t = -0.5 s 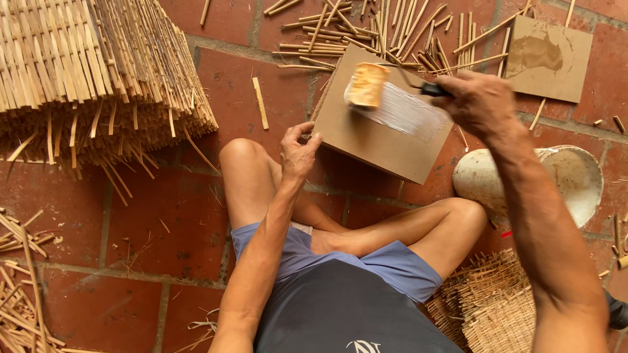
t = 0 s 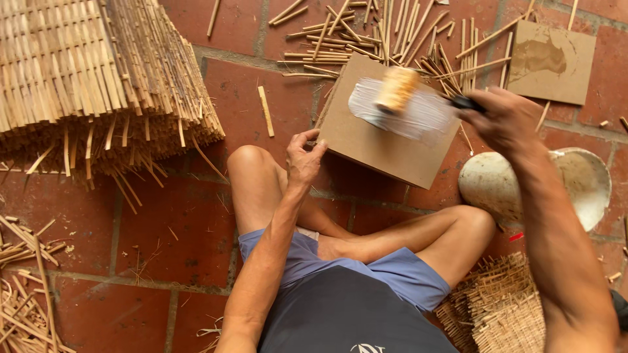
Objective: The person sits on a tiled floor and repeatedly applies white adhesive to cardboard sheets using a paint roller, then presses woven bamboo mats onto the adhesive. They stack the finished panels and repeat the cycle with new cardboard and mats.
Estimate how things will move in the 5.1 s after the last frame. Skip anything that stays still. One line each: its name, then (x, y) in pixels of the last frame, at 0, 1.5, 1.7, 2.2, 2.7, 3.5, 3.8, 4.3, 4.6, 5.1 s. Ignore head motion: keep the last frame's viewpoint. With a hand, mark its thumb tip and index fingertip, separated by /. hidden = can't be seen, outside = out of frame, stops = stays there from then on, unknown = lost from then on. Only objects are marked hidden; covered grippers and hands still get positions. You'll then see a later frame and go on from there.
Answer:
paint roller with yellow sleeve and black handle: (402, 91) (346, 140) (428, 173) (364, 93) (477, 110) (488, 124) (465, 108) (441, 140) (424, 162) (338, 95)
left hand: (325, 142)/(317, 131) (275, 149)/(293, 145) (280, 148)/(296, 145) (284, 144)/(300, 141) (287, 145)/(303, 143) (285, 146)/(303, 144) (283, 151)/(301, 150) (283, 153)/(301, 153) (281, 150)/(300, 150) (276, 149)/(299, 149)
right hand: (460, 115)/(466, 102) (408, 157)/(415, 145) (484, 198)/(490, 186) (423, 117)/(429, 105) (532, 136)/(537, 130) (546, 143)/(558, 137) (467, 176)/(475, 170) (414, 193)/(420, 195) (405, 204)/(399, 214) (319, 145)/(317, 154)

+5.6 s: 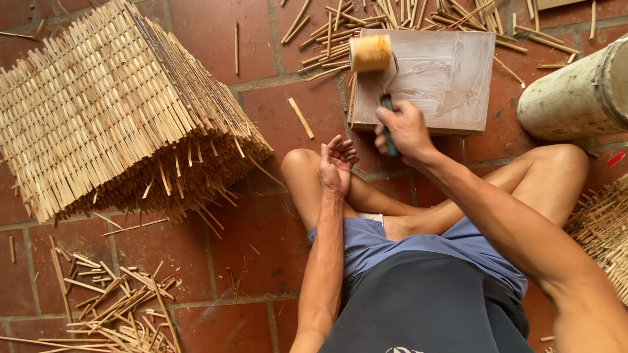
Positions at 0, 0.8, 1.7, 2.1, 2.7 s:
paint roller with yellow sleeve and black handle: (374, 58) (443, 69) (370, 39) (495, 71) (411, 112)
left hand: (322, 139)/(342, 131) (337, 134)/(346, 137) (321, 132)/(343, 128) (320, 123)/(343, 113) (321, 111)/(342, 102)
right hand: (377, 110)/(380, 114) (500, 68)/(508, 58) (426, 30)/(442, 20) (557, 70)/(576, 56) (471, 112)/(479, 101)

